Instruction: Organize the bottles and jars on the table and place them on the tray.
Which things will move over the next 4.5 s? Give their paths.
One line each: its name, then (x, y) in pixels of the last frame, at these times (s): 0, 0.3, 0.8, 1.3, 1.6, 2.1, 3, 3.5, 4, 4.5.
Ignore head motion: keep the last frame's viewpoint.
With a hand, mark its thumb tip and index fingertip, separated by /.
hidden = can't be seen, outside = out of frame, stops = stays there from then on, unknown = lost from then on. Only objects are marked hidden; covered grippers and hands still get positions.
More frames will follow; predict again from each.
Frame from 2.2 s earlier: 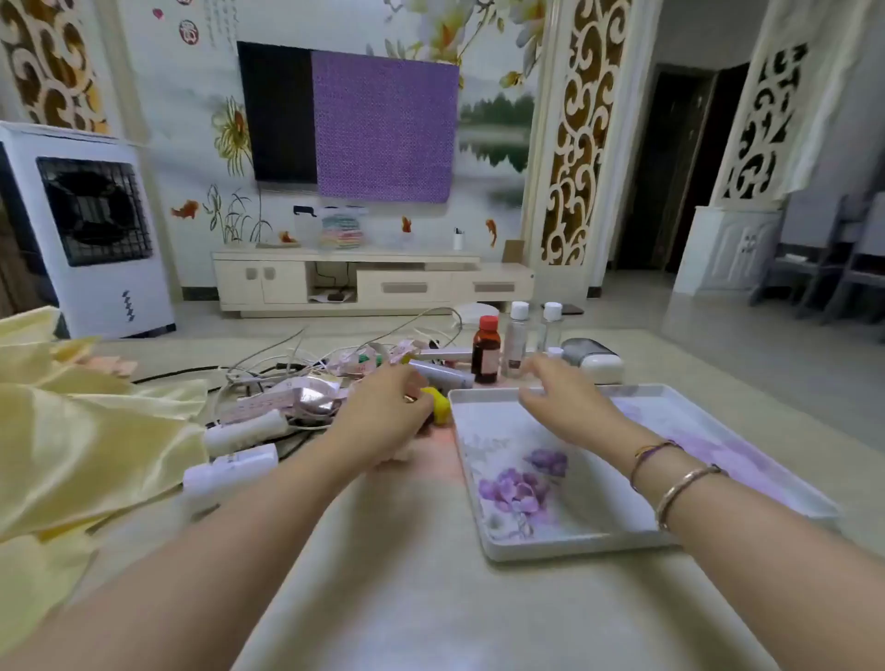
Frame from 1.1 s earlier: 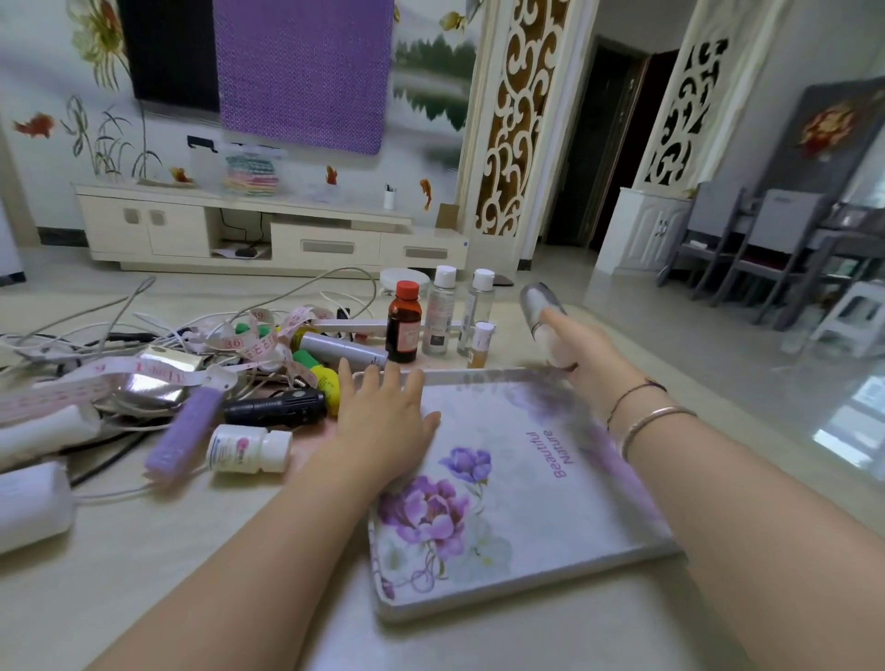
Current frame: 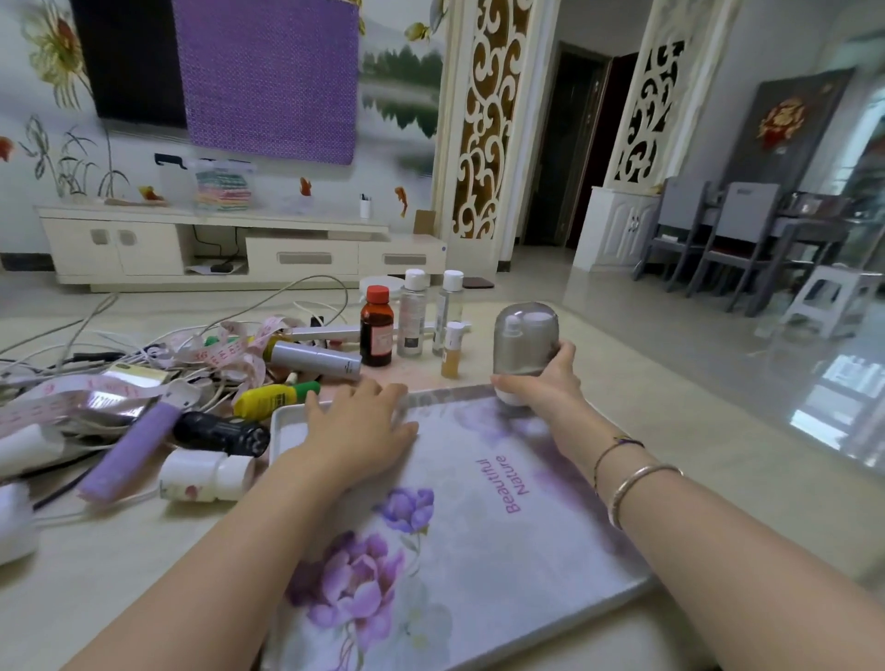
grey domed container with white base: (526, 351) (535, 357) (550, 353) stops
clear bottle with white cap: (448, 307) (448, 307) (448, 307) (448, 307) (440, 315) (430, 266) (473, 372) (429, 356) stops
small amber vial with white cap: (452, 350) (452, 350) (452, 350) (452, 350) (452, 350) (452, 350) (452, 350) (452, 350) (413, 350) (370, 350)
left hand: (417, 414)/(405, 378) (412, 418)/(405, 375) (407, 422)/(400, 376) (331, 377)/(352, 366) (322, 377)/(351, 361) (326, 384)/(355, 366) (332, 386)/(359, 369) (324, 384)/(354, 367) (310, 370)/(337, 348) (307, 367)/(329, 341)
right hand: (491, 376)/(540, 345) (502, 381)/(558, 353) (515, 385)/(583, 365) (439, 329)/(440, 307) (440, 273)/(457, 243) (453, 230)/(455, 219) (493, 311)/(510, 301) (469, 344)/(489, 291) (444, 338)/(437, 330) (365, 337)/(375, 334)

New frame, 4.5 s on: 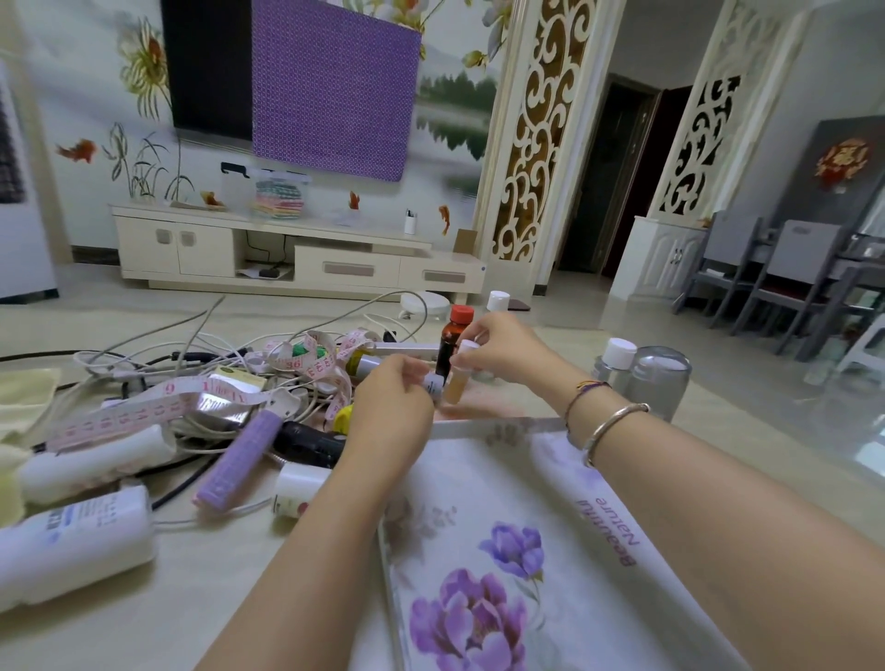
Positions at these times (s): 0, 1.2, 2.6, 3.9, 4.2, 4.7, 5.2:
labelled clear bottle with white cap: (495, 311) (526, 368) (584, 383) stops
small amber vial with white cap: (459, 372) (402, 373) (401, 372) (410, 403) (397, 399) (387, 417) (387, 417)
brown bottle with red cap: (454, 339) (454, 339) (456, 348) (540, 428) stops
grey cylindrical bottle: (384, 372) (384, 372) (384, 372) (384, 372) (384, 372) (403, 375) (428, 360)
left hand: (405, 386)/(425, 360) (393, 396)/(408, 347) (412, 393)/(414, 341) (400, 411)/(407, 381) (385, 410)/(391, 381) (380, 408)/(384, 368) (304, 388)/(336, 368)
right hand: (455, 359)/(462, 355) (521, 308)/(525, 303) (459, 332)/(458, 309) (511, 378)/(514, 346) (480, 408)/(475, 389) (415, 379)/(415, 361) (417, 367)/(429, 348)

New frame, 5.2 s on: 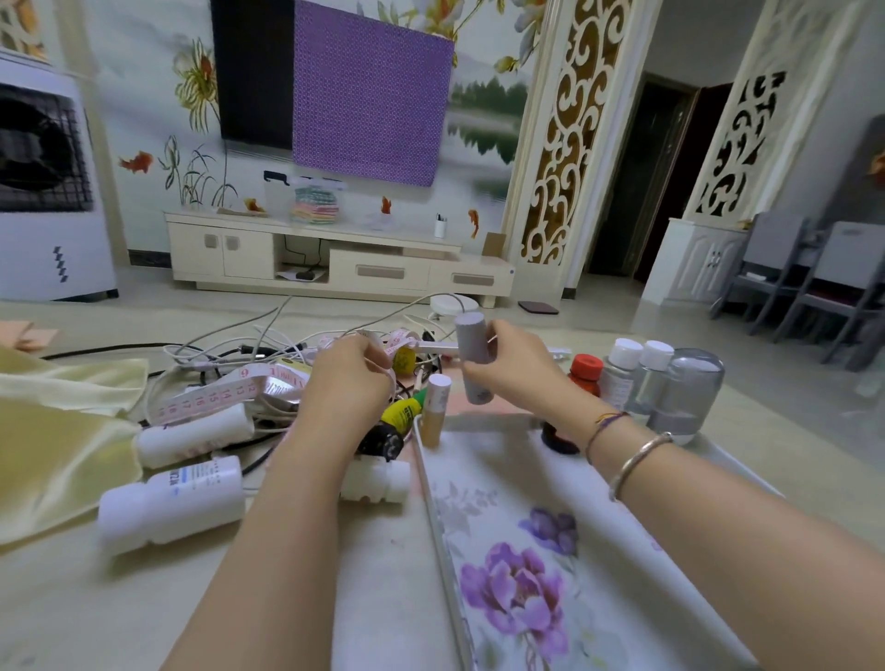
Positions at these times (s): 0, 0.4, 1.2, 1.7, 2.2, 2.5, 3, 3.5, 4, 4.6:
grey cylindrical bottle: (474, 357) (518, 397) (532, 427) (541, 415) stops
slim white spray bottle: (196, 436) (196, 436) (196, 436) (196, 436) (178, 437) (156, 423) (338, 420) (536, 393) (528, 410) (538, 456)
large white bottle with blue label: (172, 504) (172, 504) (172, 504) (172, 504) (198, 497) (181, 507) (181, 505) (345, 378) (454, 357) (462, 353)
left hand: (362, 380)/(389, 362) (370, 391)/(400, 380) (342, 376)/(379, 351) (73, 481)/(139, 447) (137, 448)/(161, 419) (121, 431)/(143, 395) (236, 503)/(209, 434) (378, 394)/(345, 364) (474, 340)/(446, 303) (454, 331)/(432, 338)
right hand: (461, 364)/(471, 346) (513, 394)/(520, 353) (499, 379)/(508, 311) (284, 454)/(264, 437) (209, 425)/(184, 395) (199, 408)/(183, 382) (328, 449)/(332, 409) (498, 392)/(514, 356) (499, 409)/(525, 374) (470, 381)/(477, 323)

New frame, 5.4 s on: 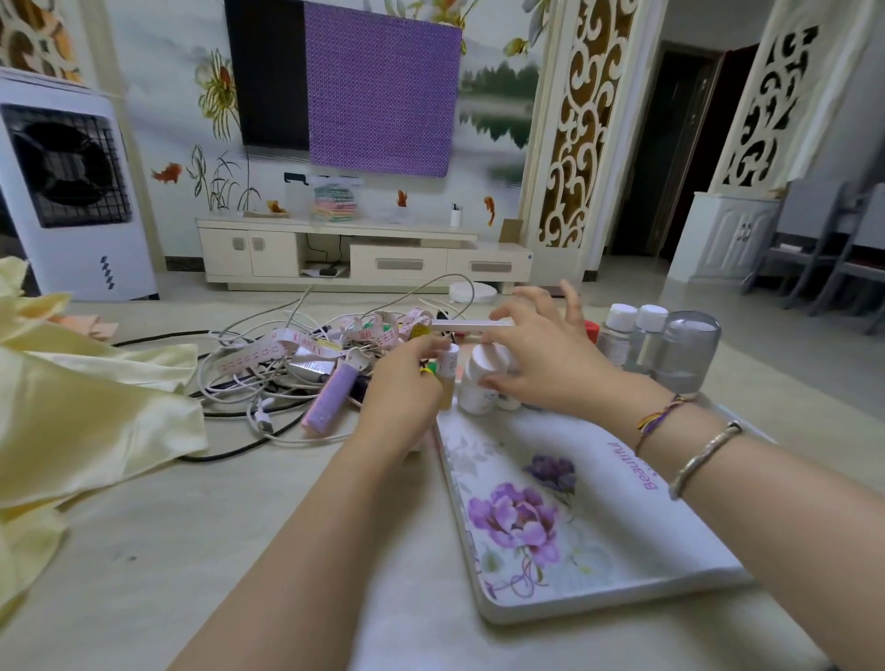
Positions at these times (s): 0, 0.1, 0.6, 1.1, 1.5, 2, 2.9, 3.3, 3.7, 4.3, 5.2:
white pill bottle: (401, 434) (401, 434) (401, 434) (401, 434) (401, 435) (469, 403) (454, 402) stops
left hand: (419, 380)/(452, 341) (419, 380)/(452, 340) (383, 363)/(415, 335) (330, 368)/(362, 340) (344, 380)/(364, 367) (338, 393)/(374, 372) (291, 379)/(324, 362) (252, 382)/(282, 358) (328, 365)/(315, 380) (347, 370)/(316, 388) (345, 374)/(317, 375)
right hand: (473, 372)/(477, 343) (472, 366)/(471, 339) (486, 376)/(477, 337) (439, 376)/(438, 334) (396, 439)/(397, 410) (459, 392)/(463, 365) (464, 410)/(451, 362) (417, 365)/(390, 369) (402, 332)/(404, 337) (379, 336)/(382, 336) (405, 308)/(398, 292)

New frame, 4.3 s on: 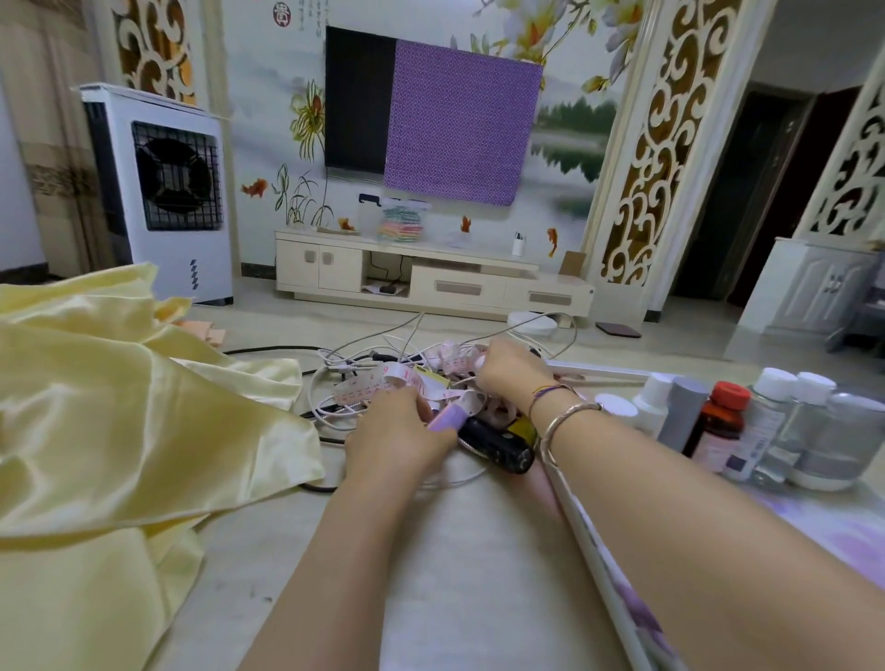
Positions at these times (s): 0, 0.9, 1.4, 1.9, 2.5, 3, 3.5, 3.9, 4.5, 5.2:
small white pill bottle: hidden (552, 346) (632, 460) (620, 472) (637, 468) (647, 466) stops
black bottle: (495, 444) (495, 444) (495, 444) (498, 448) (498, 437) (502, 416) (484, 403) (549, 398) (687, 450) (659, 449)
purple tube: (445, 421) (456, 426) (476, 433) hidden hidden hidden hidden hidden (470, 430) (468, 416)
left hand: (464, 409)/(428, 424) (466, 415)/(433, 411) (469, 450)/(456, 421) (489, 459)/(521, 419) (496, 453)/(513, 422) (532, 436)/(515, 409) (511, 404)/(499, 388) (580, 392)/(561, 390) (464, 441)/(432, 411) (449, 408)/(438, 403)
right hand: (485, 372)/(486, 372) (546, 354)/(534, 335) (622, 464)/(633, 444) (612, 477)/(634, 454) (643, 472)/(670, 446) (603, 497)/(578, 487) (615, 483)/(592, 490) (589, 442)/(580, 422) (705, 435)/(718, 434) (706, 436)/(713, 425)

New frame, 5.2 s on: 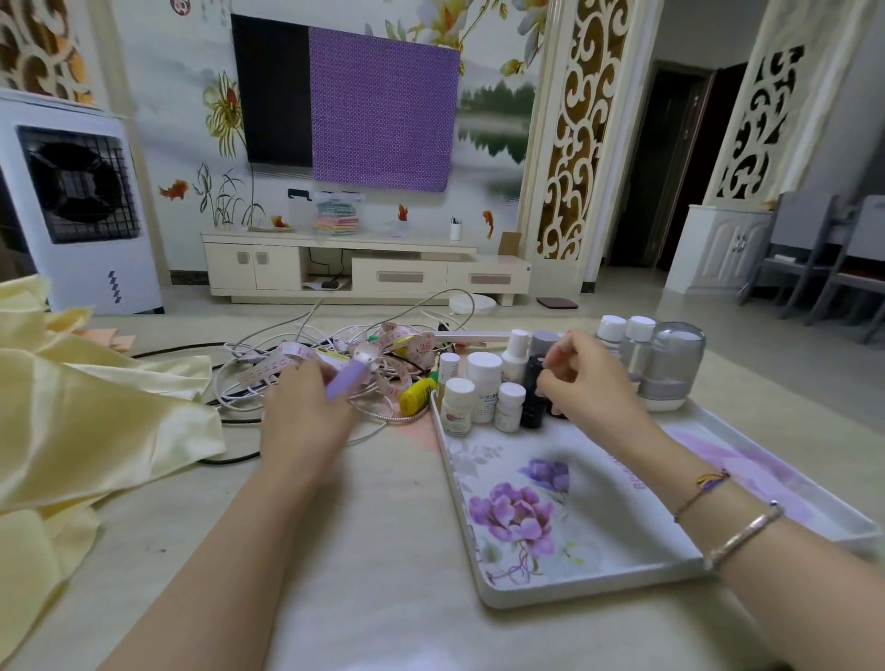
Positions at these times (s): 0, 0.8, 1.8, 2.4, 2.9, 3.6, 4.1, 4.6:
black bottle: (534, 394) (540, 412) stops
purple tube: (344, 380) (641, 400) hidden (650, 404) (650, 404) (650, 404) (650, 404) hidden
yellow glue bottle with green cap: (418, 393) (418, 393) hidden (420, 385) (453, 338) (487, 399) (489, 401) (488, 408)
left hand: (340, 378)/(332, 376) (585, 379)/(596, 368) (455, 340)/(481, 335) (417, 382)/(404, 387) (432, 361)/(438, 345) (450, 398)/(467, 388) (416, 382)/(441, 373) (322, 385)/(334, 357)
right hand: (545, 374)/(547, 364) (655, 394)/(645, 385) (582, 371)/(585, 374) (452, 335)/(440, 340) (480, 318)/(482, 310) (481, 369)/(487, 364) (481, 373)/(499, 338) (411, 312)/(405, 326)

